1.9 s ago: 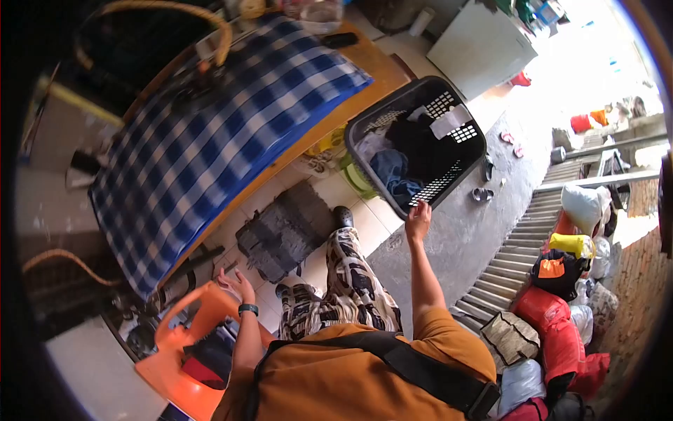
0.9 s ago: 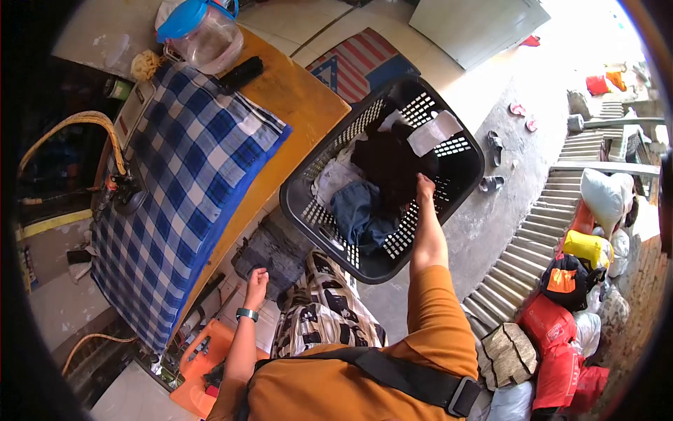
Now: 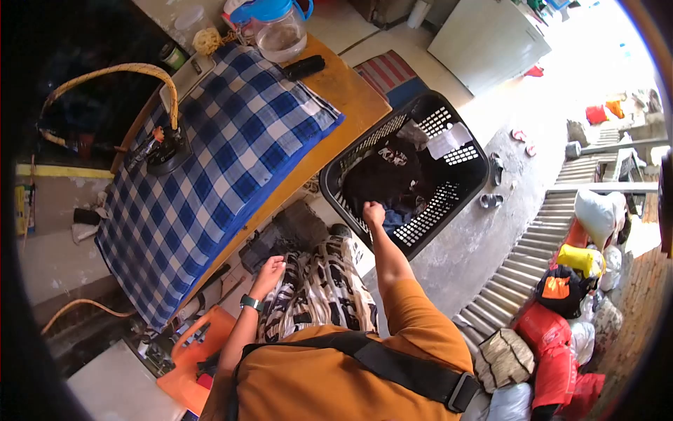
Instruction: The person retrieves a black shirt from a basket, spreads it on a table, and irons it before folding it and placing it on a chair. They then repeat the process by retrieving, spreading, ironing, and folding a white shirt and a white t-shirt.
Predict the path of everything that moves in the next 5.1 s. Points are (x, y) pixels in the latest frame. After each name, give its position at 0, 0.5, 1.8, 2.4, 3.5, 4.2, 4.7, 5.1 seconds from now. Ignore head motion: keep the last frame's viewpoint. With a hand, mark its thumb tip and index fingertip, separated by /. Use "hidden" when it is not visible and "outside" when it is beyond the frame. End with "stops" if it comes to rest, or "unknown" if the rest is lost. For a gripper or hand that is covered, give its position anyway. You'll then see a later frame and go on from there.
black printed t-shirt: (381, 179) (385, 172) (135, 223) (155, 235) (172, 242) (172, 246) (164, 257) (174, 245)
steam iron with hose: (165, 151) (165, 151) (165, 151) (152, 148) (192, 128) stops
left hand: (284, 260)/(284, 255) (312, 224)/(312, 217) (103, 292)/(103, 280) (139, 294)/(137, 299) (166, 323)/(162, 325) (123, 257)/(132, 252) (104, 254)/(113, 252) (116, 257)/(124, 253)
right hand: (366, 201)/(370, 202) (352, 196)/(371, 174) (190, 216)/(176, 188) (137, 169)/(122, 156) (235, 204)/(237, 196) (186, 199)/(182, 207) (174, 146)/(177, 143) (199, 158)/(204, 159)

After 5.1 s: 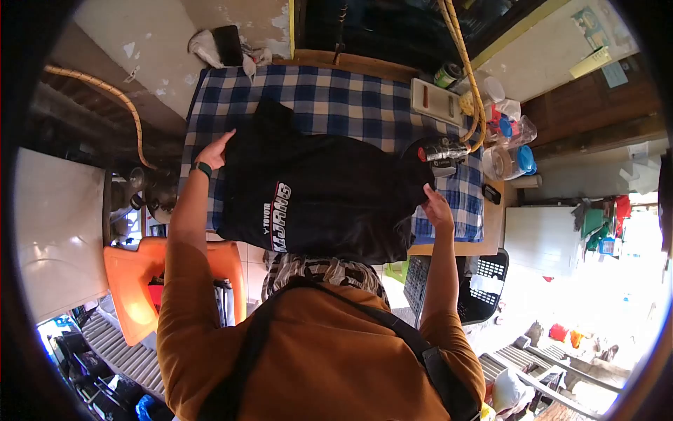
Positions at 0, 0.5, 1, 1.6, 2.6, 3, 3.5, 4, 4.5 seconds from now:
black printed t-shirt: (316, 193) (331, 162) outside (298, 144) (297, 152) (295, 166) (308, 163) (314, 171) (316, 173)
left hand: (235, 126)/(244, 131) (134, 58)/(141, 53) unknown
right hand: (428, 183)/(422, 183) (545, 163)/(531, 149) (578, 98)/(572, 83) (422, 198)/(430, 190) (414, 204)/(426, 206) (418, 209)/(426, 211) (391, 171)/(391, 161) (391, 75)/(396, 82) (396, 69)/(402, 67)

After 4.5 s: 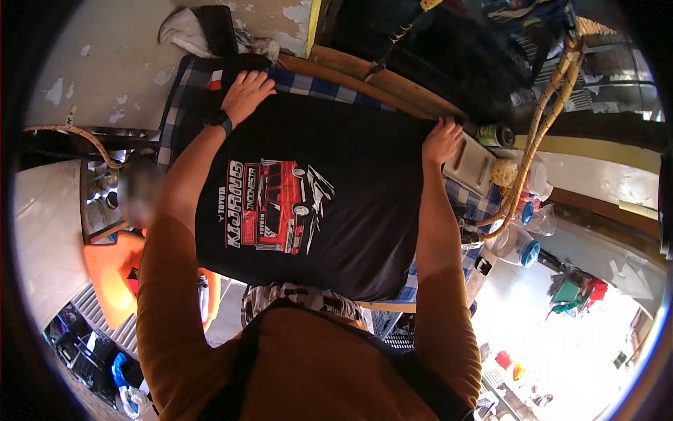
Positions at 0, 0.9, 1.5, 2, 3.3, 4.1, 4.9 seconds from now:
black printed t-shirt: (310, 195) (302, 182) (297, 183) stops
steam iron with hose: (466, 234) (466, 234) (453, 238) (318, 250) (184, 182) (425, 267) (453, 244)
left hand: (271, 92)/(270, 83) (185, 244)/(169, 244) (169, 242)/(166, 241) (174, 188)/(166, 189) (163, 186)/(161, 187) (180, 250)/(166, 251) (164, 246)/(162, 242)
right hand: (441, 118)/(450, 118) (436, 267)/(451, 263) (454, 231)/(457, 229) (326, 244)/(344, 233) (182, 187)/(195, 183) (434, 255)/(437, 258) (417, 284)/(433, 279)

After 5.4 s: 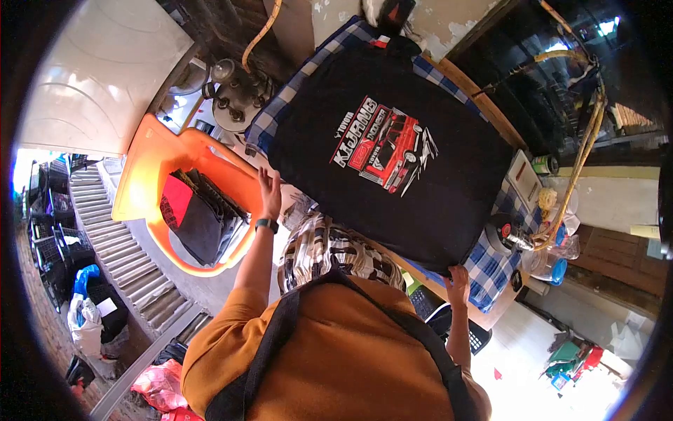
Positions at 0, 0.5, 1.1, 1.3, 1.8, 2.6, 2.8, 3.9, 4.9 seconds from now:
black printed t-shirt: (387, 156) (389, 152) (398, 132) (397, 134) (391, 156) (389, 155) (397, 157) (393, 159) (383, 164)
left hand: (275, 172)/(263, 165) (263, 207)/(263, 202) (306, 117)/(288, 110) (297, 110)/(285, 108) (291, 127)/(283, 125) (330, 162)/(337, 142) (309, 105)/(326, 121) (366, 137)/(366, 111) (374, 45)/(369, 41)
right hand: (444, 276)/(451, 266) (469, 260)/(468, 258) (483, 219)/(487, 223) (487, 219)/(498, 210) (468, 251)/(476, 237) (373, 123)/(386, 117) (339, 149)/(332, 138) (482, 227)/(489, 231) (517, 177)/(519, 179)

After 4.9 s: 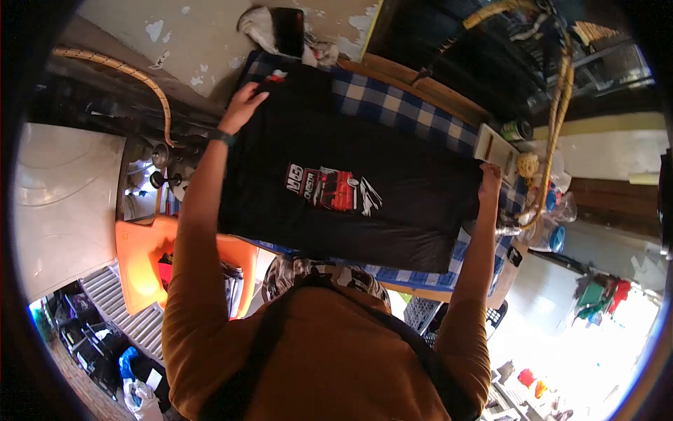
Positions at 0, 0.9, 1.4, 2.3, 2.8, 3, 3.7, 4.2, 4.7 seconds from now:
black printed t-shirt: (342, 184) (346, 201) (336, 198) (331, 201) (332, 202) (337, 201) (344, 205) stops
steam iron with hose: (500, 226) (500, 226) (500, 226) (500, 226) (500, 226) (500, 226) (500, 226) (487, 227) (475, 200)
left hand: (268, 91)/(264, 85) (239, 186)/(238, 185) (232, 161)/(228, 167) (255, 253)/(251, 244) (241, 240)/(240, 234) (230, 187)/(245, 200) (241, 182)/(238, 188) (242, 209)/(234, 206) (232, 204)/(228, 204)
right hand: (483, 160)/(487, 160) (455, 240)/(458, 229) (435, 229)/(439, 219) (299, 252)/(287, 240) (296, 253)/(289, 244) (288, 200)/(292, 193) (426, 233)/(438, 224) (498, 233)/(499, 208) (479, 192)/(485, 197)

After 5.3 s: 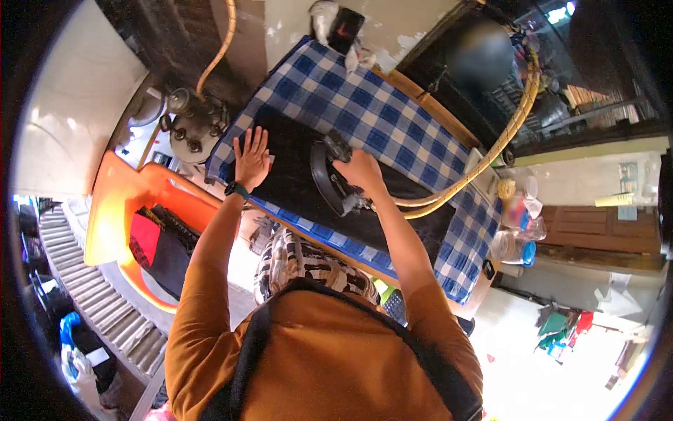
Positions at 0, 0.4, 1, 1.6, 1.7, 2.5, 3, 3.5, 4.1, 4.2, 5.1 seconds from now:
black printed t-shirt: (342, 189) (342, 189) (339, 187) (298, 166) (298, 165) (365, 214) (365, 214) (365, 214) (365, 214) (365, 214) (382, 199)
steam iron with hose: (336, 175) (456, 229) (465, 231) (465, 231) (465, 231) (461, 231) (461, 218) (351, 222) (439, 225) (450, 225) (496, 282)
left hand: (264, 148)/(264, 127) (272, 152)/(262, 130) (361, 212)/(358, 184) (243, 120)/(262, 117) (246, 123)/(260, 124) (350, 300)/(325, 284) unknown
right hand: (337, 163)/(352, 160) (465, 216)/(467, 222) (439, 221)/(448, 219) (349, 162)/(358, 155) (357, 171)/(367, 171) (476, 237)/(485, 222) (464, 216)/(467, 217) (356, 220)/(361, 199) (449, 214)/(451, 224) (461, 218)/(462, 227) (445, 240)/(454, 230)

